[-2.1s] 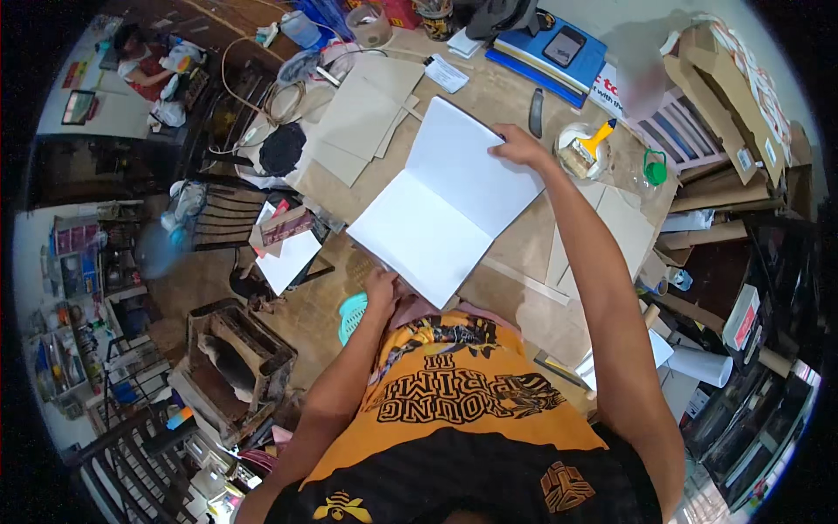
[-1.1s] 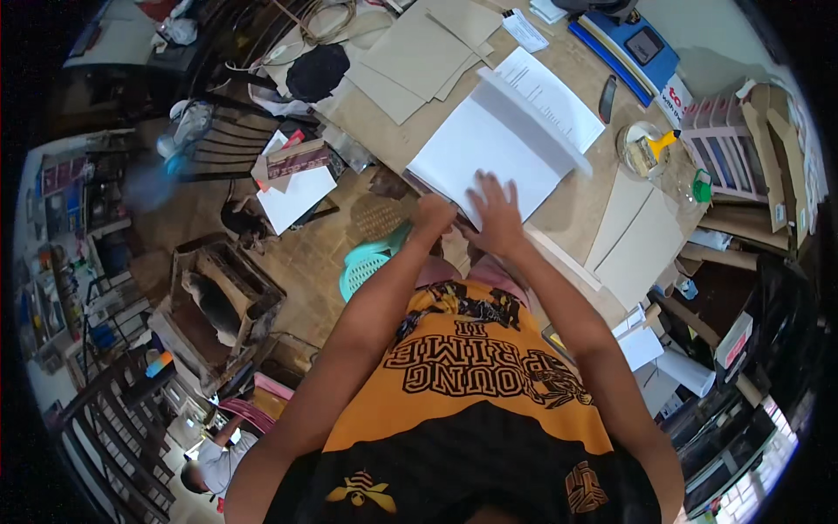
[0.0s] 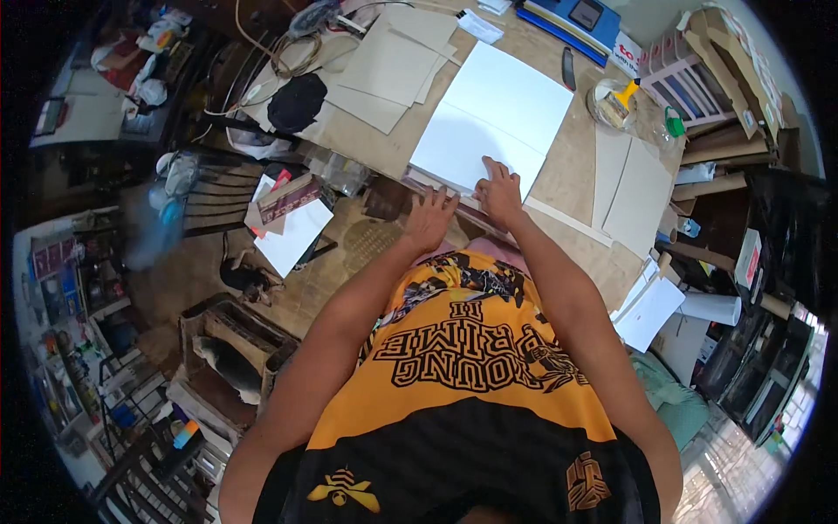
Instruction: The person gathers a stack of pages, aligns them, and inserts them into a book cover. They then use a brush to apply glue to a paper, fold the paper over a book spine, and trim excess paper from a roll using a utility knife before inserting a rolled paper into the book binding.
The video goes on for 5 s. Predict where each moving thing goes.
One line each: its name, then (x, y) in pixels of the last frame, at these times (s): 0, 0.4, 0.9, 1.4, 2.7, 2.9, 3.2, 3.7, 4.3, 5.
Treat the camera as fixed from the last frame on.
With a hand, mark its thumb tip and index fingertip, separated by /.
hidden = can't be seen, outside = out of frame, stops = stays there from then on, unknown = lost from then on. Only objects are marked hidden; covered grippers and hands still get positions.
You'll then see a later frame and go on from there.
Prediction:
yellow-handled glue brush: (621, 98) (621, 98) (621, 98) (622, 94) (441, 209) (435, 203) (385, 175) (423, 190) (514, 233) (498, 230)
left hand: (442, 220)/(450, 193) (425, 230)/(438, 206) (563, 120)/(556, 110) (616, 108)/(599, 96) (448, 199)/(438, 195) (439, 194)/(435, 194) (388, 164)/(383, 166) (425, 180)/(419, 177) (522, 225)/(515, 222) (501, 220)/(497, 221)
right hand: (478, 195)/(482, 192) (472, 198)/(475, 190) (454, 224)/(445, 206) (455, 223)/(444, 210) (487, 223)/(467, 186) (487, 224)/(466, 182) (481, 211)/(470, 188) (474, 192)/(477, 188) stops

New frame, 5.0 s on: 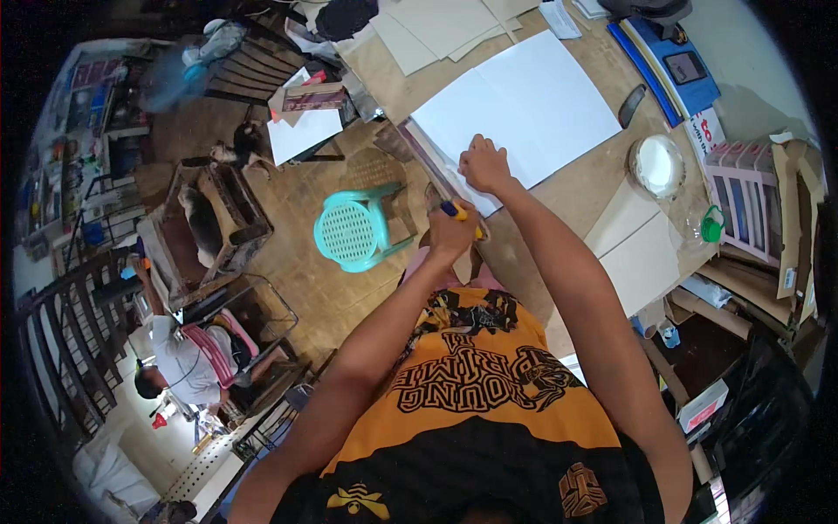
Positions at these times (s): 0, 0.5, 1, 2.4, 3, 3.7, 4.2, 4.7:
yellow-handled glue brush: (461, 216) (390, 119) (423, 148) (650, 176) (662, 163) stops
left hand: (472, 208)/(468, 208) (402, 115)/(396, 121) (430, 143)/(425, 142) (650, 163)/(657, 157) (435, 185)/(470, 140) (431, 161)/(461, 127) (415, 140)/(432, 113) (417, 136)/(432, 115)
right hand: (462, 170)/(466, 167) (462, 176)/(469, 172) (461, 173)/(467, 167) (454, 192)/(456, 179) (452, 199)/(489, 170) (461, 198)/(491, 170) (430, 161)/(446, 129) (431, 161)/(445, 134)

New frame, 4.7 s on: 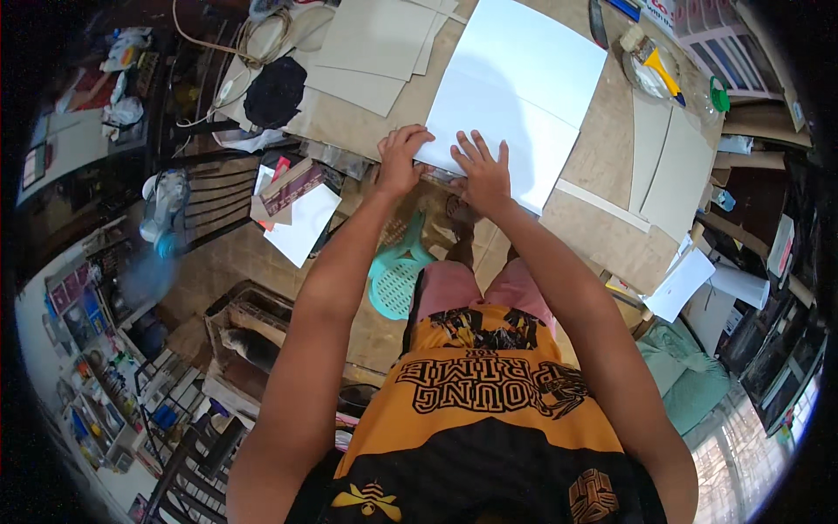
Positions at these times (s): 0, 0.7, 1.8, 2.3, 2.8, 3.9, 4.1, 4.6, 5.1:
yellow-handled glue brush: (656, 64) (656, 64) (656, 64) (656, 64) (650, 75) (418, 185) (454, 197) (496, 219) (510, 232)
left hand: (430, 167)/(432, 139) (441, 167)/(440, 139) (430, 172)/(438, 139) (403, 160)/(422, 135) (636, 64)/(636, 60) (429, 175)/(412, 170) (458, 184)/(440, 179) (504, 204)/(486, 196) (519, 215)/(503, 208)
right hand: (458, 183)/(455, 149) (515, 201)/(523, 178) (521, 212)/(518, 190) (522, 219)/(509, 195) (506, 214)/(501, 202) (476, 166)/(473, 162) stops

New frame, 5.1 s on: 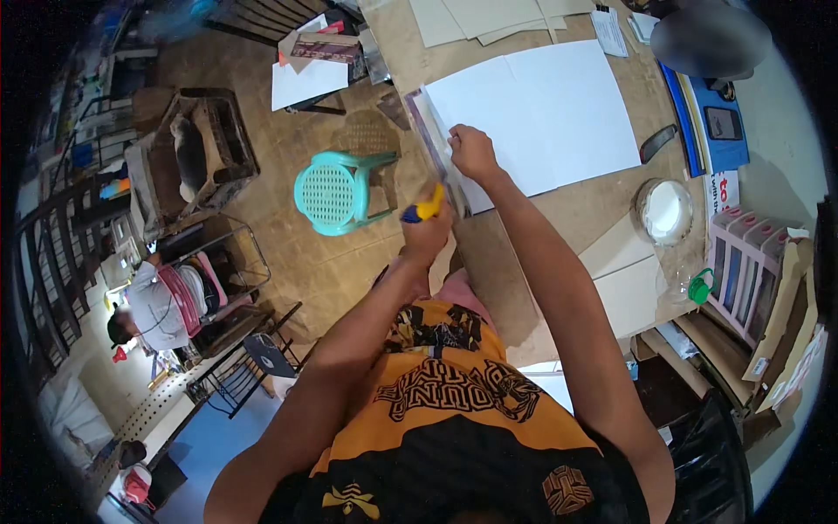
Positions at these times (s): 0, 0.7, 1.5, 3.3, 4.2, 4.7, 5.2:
maroon hardcover book with white pages: (529, 124) (529, 124) (529, 124) (534, 135) (521, 123) (532, 115) (514, 184)
yellow-handled glue brush: (428, 206) (418, 163) (428, 57) (677, 203) stops
printed white paper sheet: hidden (116, 207) (116, 207) (168, 182) outside outside outside
left hand: (449, 202)/(443, 186) (433, 164)/(427, 157) (444, 61)/(442, 44) (209, 176)/(212, 185) (426, 21)/(419, 19) outside (437, 139)/(442, 109)
right hand: (453, 140)/(453, 135) (447, 139)/(448, 135) (451, 156)/(449, 149) (625, 145)/(646, 134) (583, 127)/(618, 122) (588, 116)/(599, 116) (562, 242)/(572, 250)

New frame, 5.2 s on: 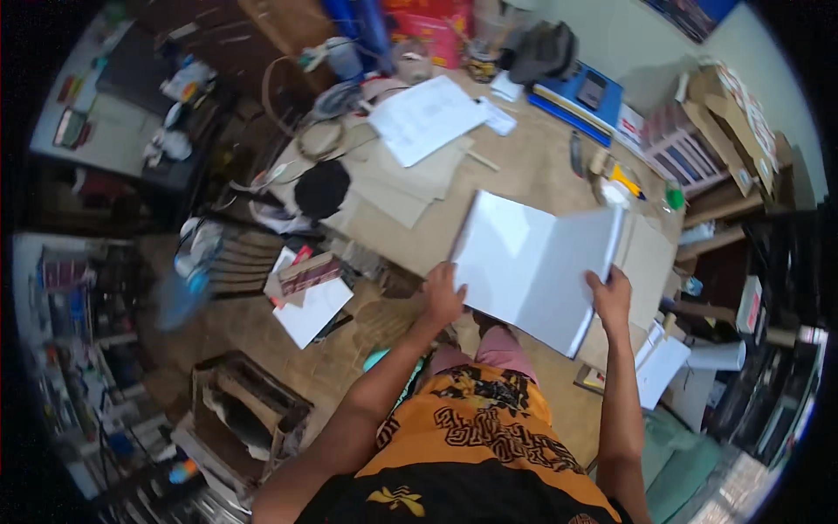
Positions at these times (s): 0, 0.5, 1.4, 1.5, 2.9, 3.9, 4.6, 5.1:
maroon hardcover book with white pages: (537, 271) (543, 293) (537, 308) (538, 317) (516, 322) (515, 318) stops
slim metal utility knife: hidden hidden hidden hidden (438, 59) (530, 265) (529, 296) (546, 297)
left hand: (463, 286)/(450, 264) (437, 239)/(424, 214) (418, 169)/(416, 166) (424, 145)/(420, 143) (409, 67)/(418, 68) (484, 269)/(513, 264) (493, 281)/(516, 286) (508, 275)/(525, 280)
right hand: (589, 274)/(597, 271) (584, 326)/(588, 322) (569, 359)/(578, 354) (567, 372)/(576, 369) (506, 367)/(510, 366) (509, 357)/(510, 356) (509, 353)/(508, 353) (496, 347)/(505, 352)

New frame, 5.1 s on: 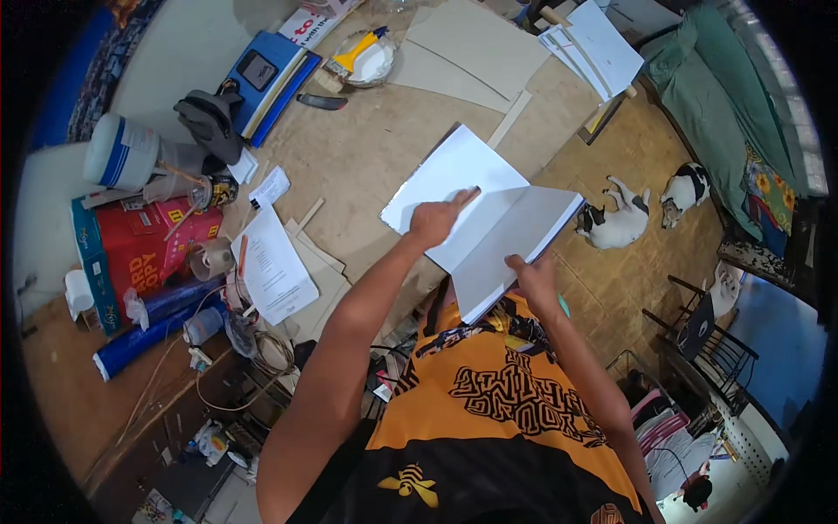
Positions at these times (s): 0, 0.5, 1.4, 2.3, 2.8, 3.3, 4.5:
maroon hardcover book with white pages: (482, 223) (483, 221) (473, 222) (486, 219) (557, 232) (540, 235) (555, 243)
slim metal utility knife: (469, 195) (487, 172) (439, 144) (348, 247) stops
left hand: (443, 203)/(455, 185) (459, 182)/(470, 168) (436, 162)/(428, 138) (410, 199)/(404, 198) (494, 227)/(501, 198) (452, 193)/(458, 184) (473, 233)/(471, 230)
right hand: (511, 261)/(522, 244) (504, 261)/(523, 240) (496, 259)/(506, 245) (527, 248)/(530, 235) (639, 266)/(620, 238) (618, 252)/(598, 219) (616, 263)/(606, 238)

